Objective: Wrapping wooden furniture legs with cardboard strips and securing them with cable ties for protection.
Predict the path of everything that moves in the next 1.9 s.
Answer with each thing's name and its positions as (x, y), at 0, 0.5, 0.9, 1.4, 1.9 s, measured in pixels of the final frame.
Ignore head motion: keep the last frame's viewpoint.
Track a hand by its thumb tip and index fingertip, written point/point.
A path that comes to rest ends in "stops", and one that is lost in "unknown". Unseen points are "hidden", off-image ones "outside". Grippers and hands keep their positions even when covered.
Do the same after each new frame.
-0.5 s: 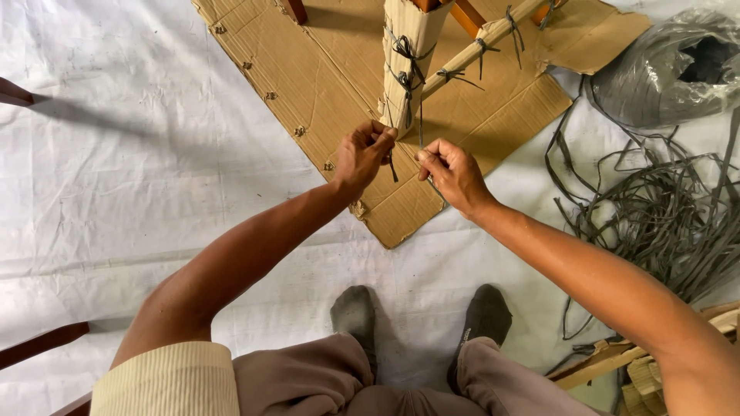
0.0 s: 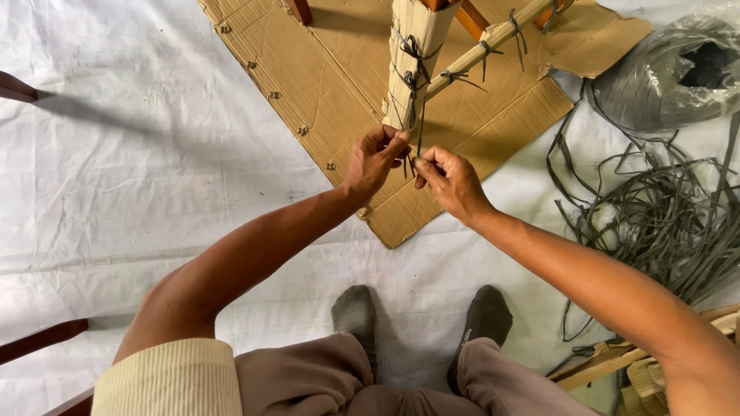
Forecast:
left hand: (409, 134)/(405, 142) (417, 143)/(411, 150) (415, 150)/(412, 153) (408, 160)/(411, 153) (409, 155)/(412, 146)
right hand: (415, 162)/(416, 174) (411, 167)/(412, 176) (411, 129)/(416, 136) (414, 132)/(414, 133) (419, 137)/(405, 132)

